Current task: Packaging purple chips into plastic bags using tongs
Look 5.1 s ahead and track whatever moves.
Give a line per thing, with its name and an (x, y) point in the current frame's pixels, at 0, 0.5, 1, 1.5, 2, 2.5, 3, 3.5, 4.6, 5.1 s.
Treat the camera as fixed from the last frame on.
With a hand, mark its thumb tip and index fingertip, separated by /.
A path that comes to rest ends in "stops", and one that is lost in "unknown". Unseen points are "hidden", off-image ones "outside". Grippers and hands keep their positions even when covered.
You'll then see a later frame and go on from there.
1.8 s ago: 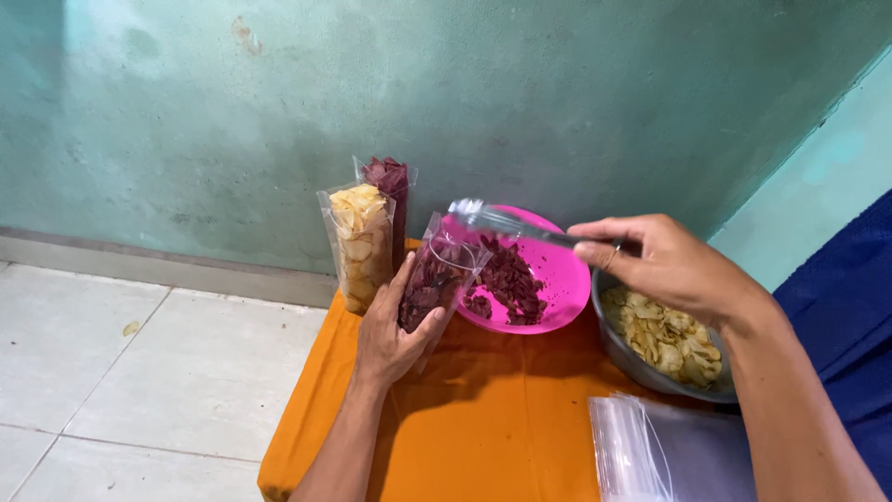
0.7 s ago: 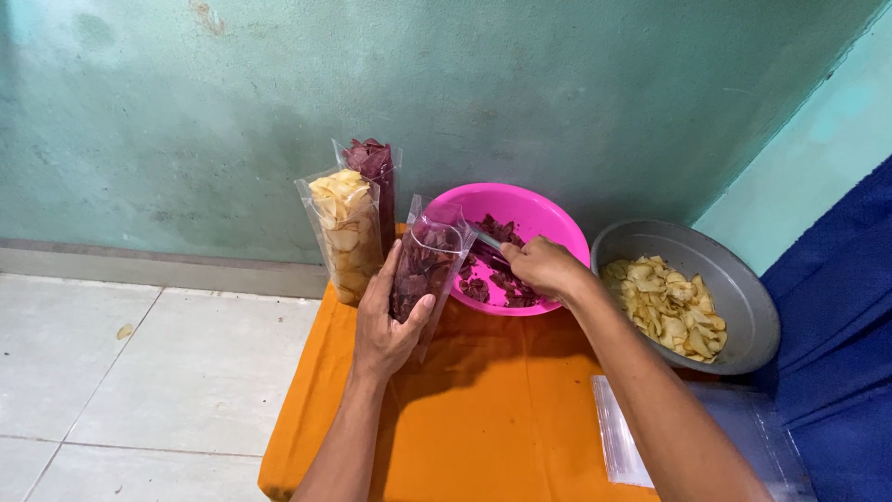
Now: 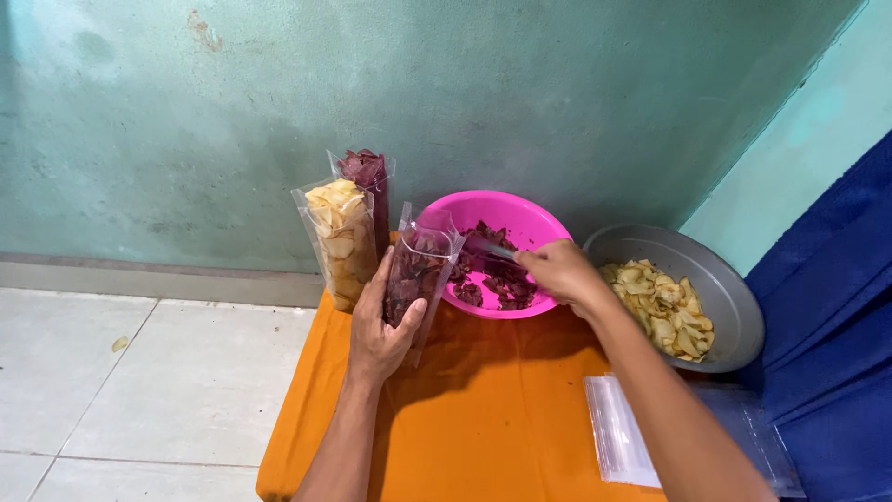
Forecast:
metal tongs: (503, 255) (535, 219) (507, 225) (500, 253) (522, 264) (484, 265) (511, 274) (528, 219) (547, 206) (500, 257)
right hand: (524, 260)/(530, 284) (577, 229)/(569, 253) (543, 228)/(534, 239) (514, 264)/(522, 274) (542, 261)/(563, 297) (492, 266)/(511, 295) (531, 275)/(542, 294) (572, 228)/(558, 232) (583, 205)/(581, 231) (505, 267)/(510, 258)

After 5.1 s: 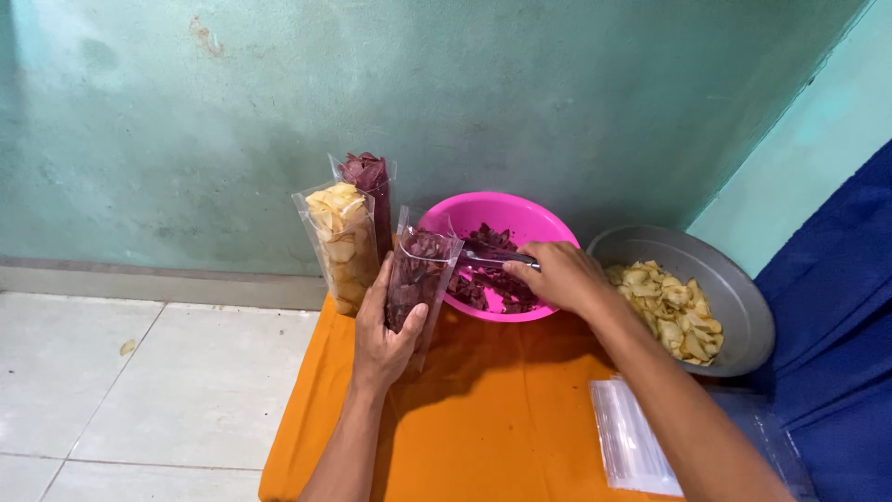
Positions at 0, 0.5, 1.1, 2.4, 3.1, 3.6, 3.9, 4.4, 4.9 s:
metal tongs: (505, 259) (510, 262) (536, 256) (548, 226) (508, 268) (495, 270) (510, 264) (530, 233) (522, 218)
right hand: (510, 270)/(514, 261) (519, 264)/(516, 260) (553, 269)/(551, 265) (581, 233)/(584, 248) (527, 269)/(554, 300) (510, 267)/(524, 289) (526, 267)/(537, 289) (574, 236)/(566, 255) (560, 224)/(552, 230)

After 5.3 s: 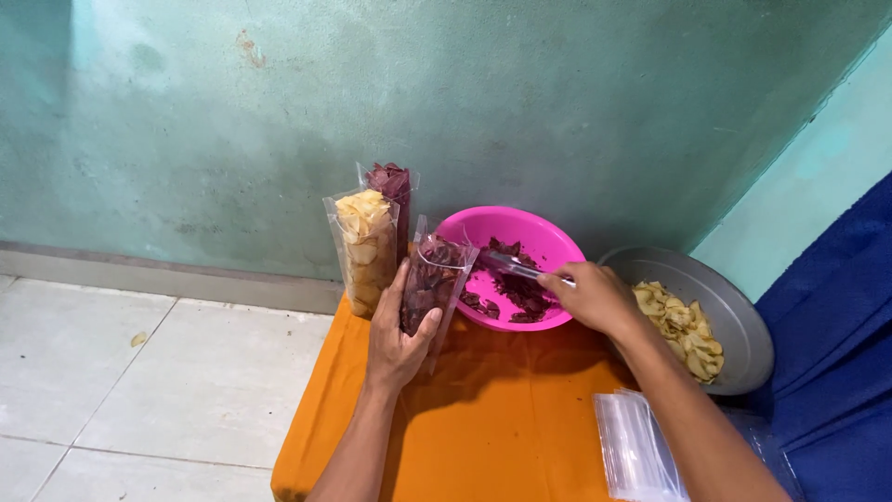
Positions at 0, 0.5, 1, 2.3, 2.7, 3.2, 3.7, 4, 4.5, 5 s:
metal tongs: (530, 273) (517, 274) (551, 271) (563, 254) (551, 260) (553, 260) (513, 270) (536, 257) (526, 234) (524, 266)
right hand: (540, 284)/(545, 287) (537, 279)/(533, 269) (565, 285)/(562, 276) (576, 274)/(589, 262) (568, 270)/(573, 269) (568, 268)/(571, 270) (530, 275)/(529, 278) (562, 270)/(558, 272) (562, 239)/(549, 239) (537, 278)/(543, 284)

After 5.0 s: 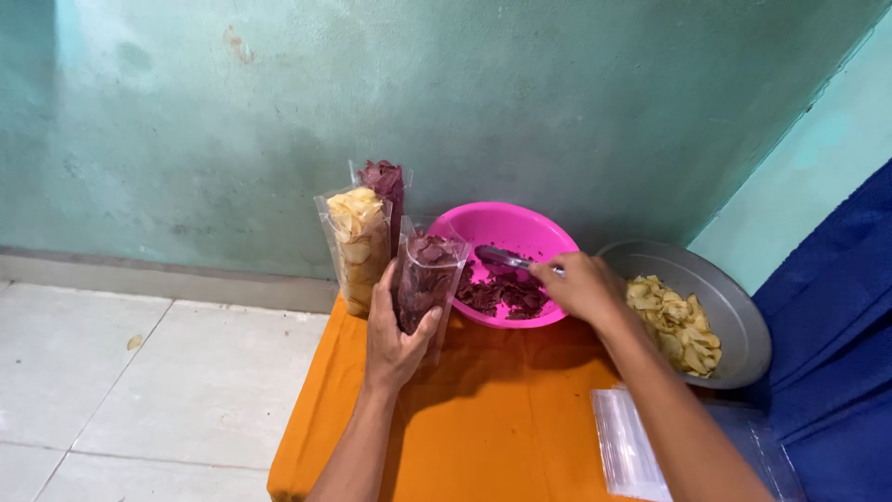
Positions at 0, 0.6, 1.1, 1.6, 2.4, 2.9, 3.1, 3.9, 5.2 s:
metal tongs: (520, 262) (528, 256) (531, 238) (582, 264) (532, 252) (507, 269) (514, 261) (527, 272) (564, 322)
clear plastic bag of purple chips: (426, 286) (429, 283) (434, 286) (431, 286) (430, 284) (428, 283) (428, 285) (426, 285) (473, 334)
left hand: (441, 311)/(396, 258) (443, 312)/(397, 258) (446, 316)/(400, 258) (444, 315)/(400, 259) (444, 311)/(398, 258) (443, 311)/(398, 257) (444, 312)/(399, 258) (444, 311)/(398, 267) (494, 363)/(466, 305)
right hand: (532, 274)/(539, 280) (553, 272)/(547, 275) (553, 239)/(541, 233) (592, 266)/(607, 279) (542, 265)/(547, 281) (517, 270)/(515, 276) (530, 273)/(526, 276) (545, 267)/(547, 262) (525, 406)/(515, 373)

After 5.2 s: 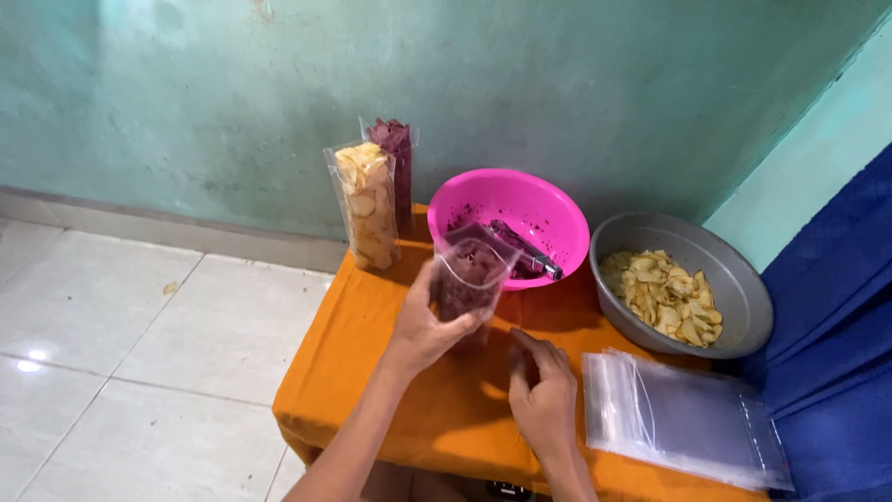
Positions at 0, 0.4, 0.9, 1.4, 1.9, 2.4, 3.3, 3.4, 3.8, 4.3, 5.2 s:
metal tongs: (527, 248) (527, 248) (527, 248) (527, 248) (527, 248) (527, 248) (527, 248) (527, 248) (527, 248) (523, 186) (488, 198)
clear plastic bag of purple chips: (470, 286) (479, 278) (520, 311) (545, 313) (525, 309) (510, 283) (479, 282) (467, 274) (427, 243) stops
left hand: (487, 312)/(465, 259) (497, 311)/(471, 262) (496, 370)/(501, 291) (474, 324)/(474, 283) (552, 331)/(546, 248) (542, 310)/(501, 252) (504, 321)/(459, 271) (499, 313)/(444, 256) (461, 269)/(415, 226) (456, 276)/(417, 235) (434, 264)/(403, 223)
right hand: (519, 361)/(512, 331) (518, 359)/(515, 334) (481, 331)/(536, 294) (505, 330)/(546, 299) (514, 355)/(526, 313) (522, 342)/(554, 296) (527, 343)/(547, 303) (526, 344)/(548, 305) (555, 282)/(556, 258) (545, 231)/(549, 231) (526, 241)/(529, 249)

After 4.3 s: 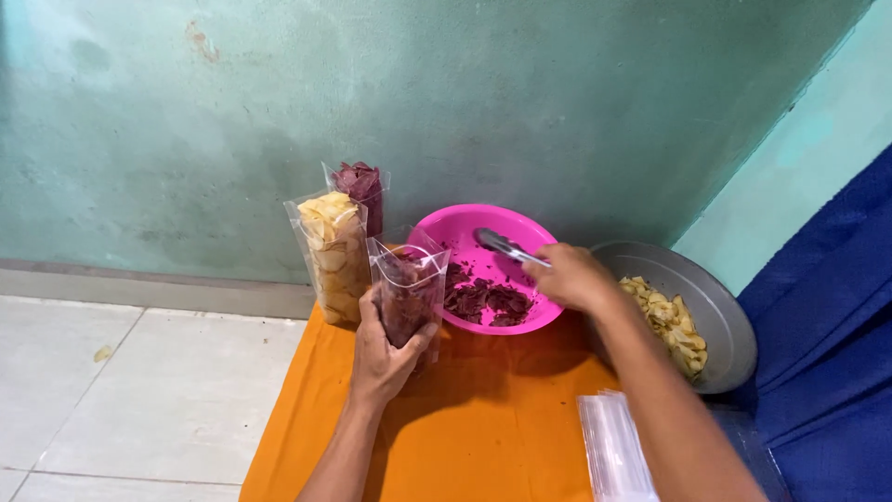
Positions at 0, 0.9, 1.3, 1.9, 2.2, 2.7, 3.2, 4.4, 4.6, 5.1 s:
metal tongs: (519, 254) (482, 268) (479, 248) (523, 310) (489, 276) (517, 265) (521, 266) (514, 271) (510, 269) (501, 252)
left hand: (436, 330)/(390, 285) (413, 320)/(374, 274) (418, 324)/(386, 270) stops
right hand: (525, 272)/(528, 269) (507, 283)/(509, 289) (537, 250)/(526, 237) (538, 287)/(563, 311) (505, 273)/(505, 286) (526, 262)/(528, 273) (530, 265)/(538, 255) (520, 271)/(536, 264) (520, 267)/(530, 260) (563, 253)/(569, 216)

